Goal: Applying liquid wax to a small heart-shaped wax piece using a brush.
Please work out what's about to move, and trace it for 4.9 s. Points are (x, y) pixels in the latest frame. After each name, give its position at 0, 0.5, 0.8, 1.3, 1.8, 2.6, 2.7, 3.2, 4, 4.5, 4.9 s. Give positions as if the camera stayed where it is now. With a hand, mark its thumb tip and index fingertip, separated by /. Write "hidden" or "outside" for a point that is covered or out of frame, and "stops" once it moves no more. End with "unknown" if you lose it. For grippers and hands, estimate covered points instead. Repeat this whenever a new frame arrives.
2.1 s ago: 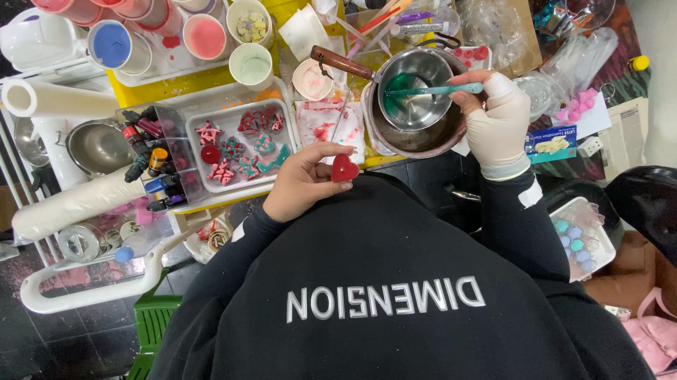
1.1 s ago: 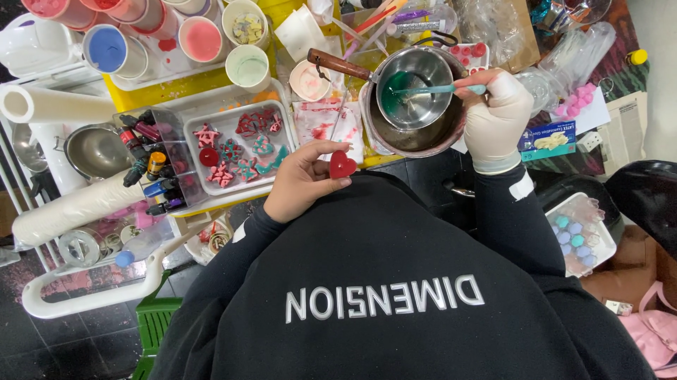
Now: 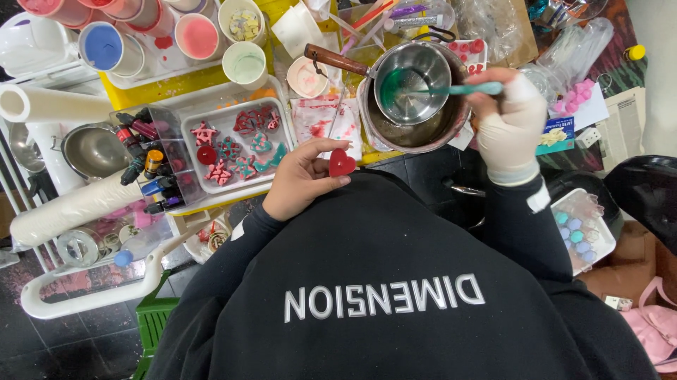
red heart-shaped wax piece: (341, 164) (351, 162) (354, 159) (348, 150) (342, 154) (344, 151) (342, 150) (345, 151) (345, 151) (345, 150) (341, 146)
teal wax-coated plastic pipette: (450, 90) (500, 122) (528, 111) (473, 138) (452, 157) (439, 155) (434, 155) (432, 155) (429, 155) (428, 156) (429, 163)
left hand: (345, 182)/(347, 144) (353, 180)/(356, 142) (360, 176)/(358, 141) (361, 174)/(340, 124) (356, 168)/(340, 121) (353, 166)/(336, 138) (351, 164)/(334, 138) (350, 166)/(336, 138) (350, 166)/(339, 136) (350, 165)/(337, 134) (348, 163)/(332, 131)
right hand: (470, 92)/(474, 79) (523, 129)/(529, 125) (589, 119)/(577, 113) (556, 156)/(533, 138) (522, 188)/(512, 157) (503, 180)/(494, 152) (492, 183)/(487, 153) (489, 186)/(487, 155) (481, 182)/(481, 155) (479, 183)/(479, 156) (482, 189)/(480, 163)

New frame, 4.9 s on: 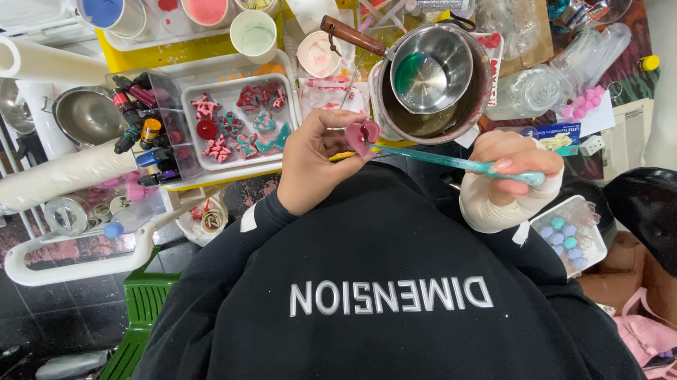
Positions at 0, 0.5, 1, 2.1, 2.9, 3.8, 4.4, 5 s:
red heart-shaped wax piece: (362, 137) (359, 135) (362, 141) (364, 144) (364, 146) (367, 145) (361, 151) (365, 152)
teal wax-coated plastic pipette: (456, 163) (456, 170) (467, 149) (481, 144) (464, 146) (484, 142) (472, 141) (450, 146)
left hand: (366, 156)/(354, 121) (362, 156)/(349, 118) (363, 158)/(356, 123) (364, 164)/(356, 129) (361, 162)/(362, 122) (360, 162)/(364, 123) (367, 170)/(372, 124) (363, 167)/(373, 124)
right hand: (512, 195)/(510, 167) (510, 202)/(509, 173) (535, 166)/(525, 143) (553, 168)/(544, 145) (528, 166)/(518, 141) (553, 164)/(544, 140) (541, 157)/(528, 136) (506, 166)/(501, 142)

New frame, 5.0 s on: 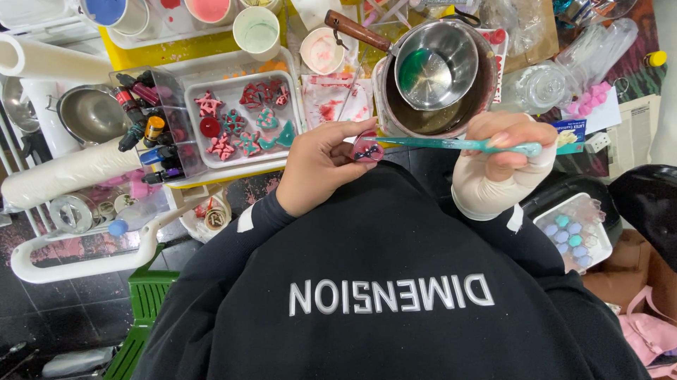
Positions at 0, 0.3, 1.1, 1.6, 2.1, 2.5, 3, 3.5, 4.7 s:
teal wax-coated plastic pipette: (453, 144) (449, 145) (456, 153) (462, 145) (458, 144) (465, 137) (471, 140) (449, 133) (477, 143)
left hand: (365, 164)/(375, 121) (366, 165)/(375, 121) (365, 163)/(370, 118) (364, 168)/(376, 122) (366, 168)/(378, 123) (366, 170)/(377, 122) (370, 159)/(367, 122) (378, 158)/(359, 134) (377, 157)/(372, 123)
right hand: (509, 164)/(504, 140) (505, 167)/(499, 140) (514, 175)/(505, 150) (526, 159)/(513, 136) (517, 161)/(507, 136) (527, 153)/(519, 128) (536, 156)/(526, 133) (511, 145)/(498, 122) (557, 166)/(534, 140)

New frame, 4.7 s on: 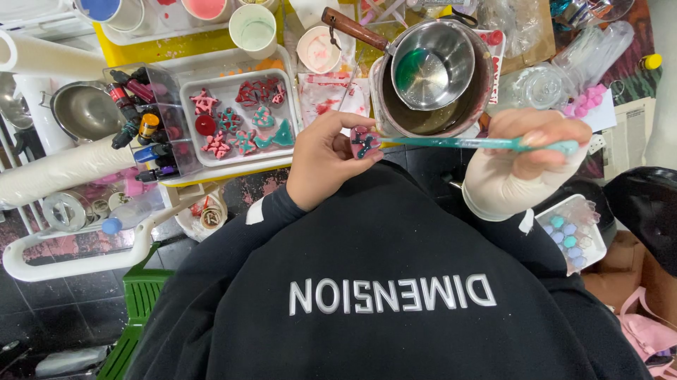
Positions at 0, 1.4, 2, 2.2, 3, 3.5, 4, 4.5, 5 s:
teal wax-coated plastic pipette: (477, 142) (443, 147) (453, 146) (459, 146) (473, 145) (464, 151) (437, 154) stops
left hand: (377, 156)/(372, 122) (381, 154)/(356, 126) (384, 155)/(356, 128) (384, 154)/(357, 129) (382, 164)/(371, 109) (381, 161)/(368, 117) (382, 155)/(375, 114) (380, 151)/(375, 111) (374, 150)/(372, 107)
right hand: (558, 166)/(535, 140) (500, 159)/(489, 136) (513, 158)/(502, 137) (520, 158)/(509, 136) (543, 163)/(529, 141) (534, 165)/(517, 144) (485, 179)/(483, 152) (480, 172)/(477, 147) (483, 174)/(478, 149)

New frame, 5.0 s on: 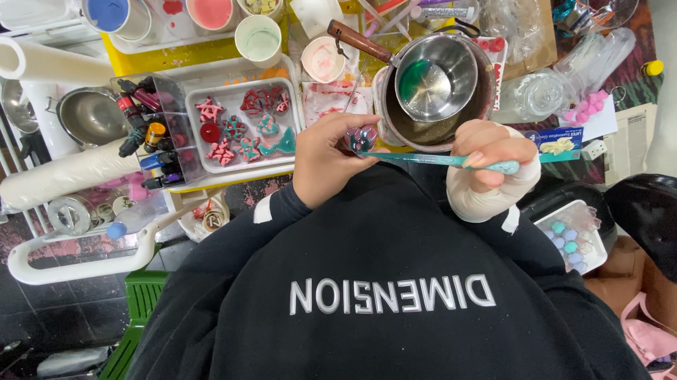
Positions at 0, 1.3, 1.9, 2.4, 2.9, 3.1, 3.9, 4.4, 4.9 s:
teal wax-coated plastic pipette: (439, 159) (477, 148) (495, 141) (456, 142) (458, 140) (460, 140) (464, 151) (453, 153) (467, 149)
left hand: (377, 157)/(375, 115) (379, 162)/(357, 132) (375, 154)/(353, 127) (375, 156)/(360, 126) stops
right hand: (486, 184)/(481, 159) (548, 167)/(530, 144) (570, 161)/(551, 138) (514, 159)/(505, 135) (515, 157)/(507, 133) (518, 157)/(510, 133) (524, 173)/(509, 146) (509, 170)/(497, 147) (532, 166)/(518, 140)

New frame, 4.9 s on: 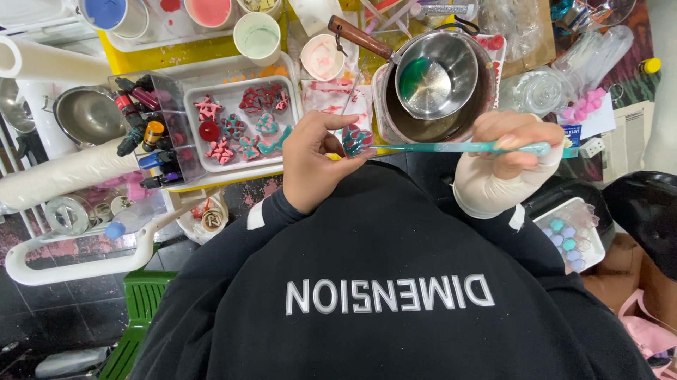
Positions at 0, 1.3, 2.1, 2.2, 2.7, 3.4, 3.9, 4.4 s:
teal wax-coated plastic pipette: (460, 148) (468, 145) (457, 148) (459, 147) (459, 139) (460, 148) (485, 144) (519, 110)
left hand: (368, 152)/(352, 119) (369, 155)/(357, 119) (368, 157)/(356, 119) (369, 157)/(357, 119) (372, 158)/(359, 121) (369, 157)/(354, 122) (375, 168)/(353, 125) (377, 161)/(352, 124)
right hand: (524, 165)/(511, 139) (530, 162)/(517, 140) (517, 165)/(506, 143) (520, 162)/(509, 140) (519, 154)/(511, 132) (522, 166)/(507, 143) (561, 166)/(536, 139) (571, 134)/(569, 113)

